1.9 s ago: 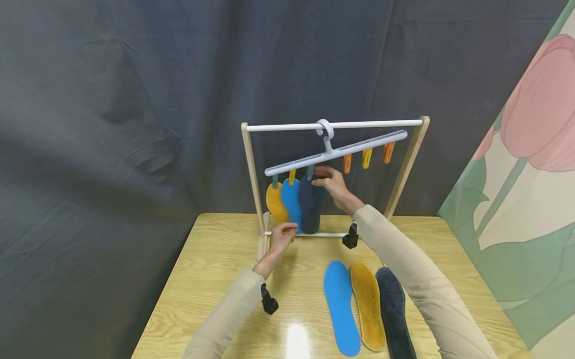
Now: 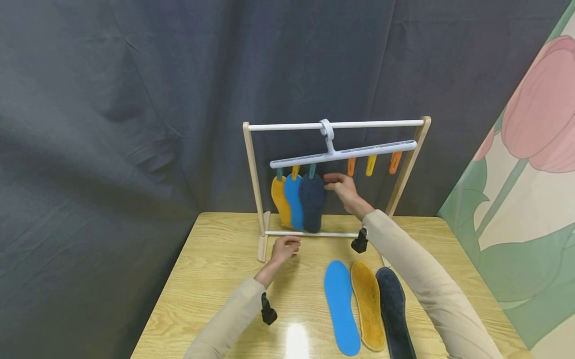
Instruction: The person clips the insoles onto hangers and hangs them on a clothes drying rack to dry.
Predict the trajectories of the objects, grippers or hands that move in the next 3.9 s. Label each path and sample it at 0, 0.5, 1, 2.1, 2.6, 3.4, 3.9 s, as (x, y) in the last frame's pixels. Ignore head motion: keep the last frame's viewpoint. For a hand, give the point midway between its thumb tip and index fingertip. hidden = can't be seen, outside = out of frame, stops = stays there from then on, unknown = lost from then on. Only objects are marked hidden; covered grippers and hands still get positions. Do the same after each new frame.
left hand: (307, 242) (307, 247) (307, 250) (316, 265) (321, 270) (326, 274) (330, 277)
right hand: (332, 182) (336, 183) (340, 180) (347, 168) (353, 160) stops

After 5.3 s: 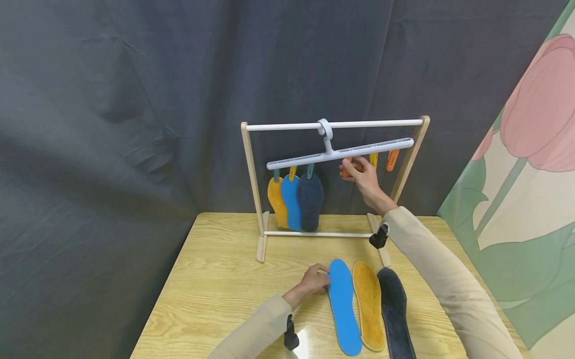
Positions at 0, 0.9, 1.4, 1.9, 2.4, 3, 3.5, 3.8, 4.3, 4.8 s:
bright blue insole: (344, 305) (339, 304) (334, 302) (328, 280) (324, 255) (326, 240) (329, 228) (331, 222) (329, 217) (328, 213)
pale hanger with colored clips: (341, 154) (342, 153) (340, 154) (339, 155) (336, 157) (337, 157) (329, 159) stops
left hand: (337, 277) (333, 274) (333, 272) (327, 253) (323, 234) (325, 219) (326, 209) (327, 203) (324, 200) (324, 197)

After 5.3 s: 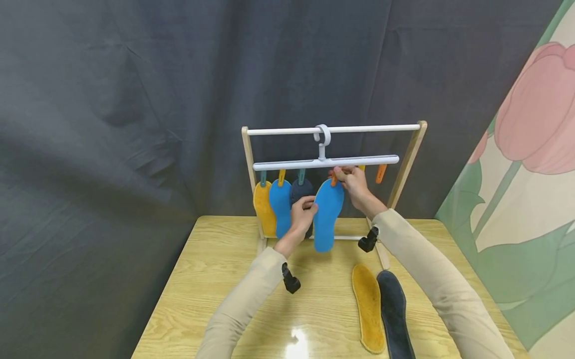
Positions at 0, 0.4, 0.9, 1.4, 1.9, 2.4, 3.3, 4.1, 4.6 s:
bright blue insole: (327, 214) (331, 211) (332, 210) (333, 209) (339, 202) stops
left hand: (322, 200) (324, 207) (324, 209) (326, 214) (328, 221) (331, 229) (336, 242) (335, 248) (335, 250)
right hand: (340, 168) (342, 167) (343, 168) (343, 168) (348, 171) (349, 175) (361, 174) (360, 170) (363, 166)

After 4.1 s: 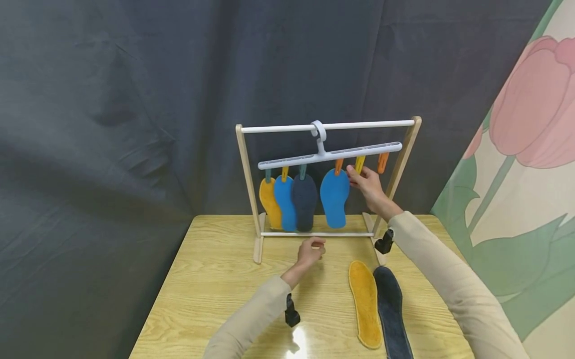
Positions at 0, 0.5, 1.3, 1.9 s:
left hand: (332, 245) (331, 247) (334, 252) (337, 258)
right hand: (355, 167) (359, 163) stops

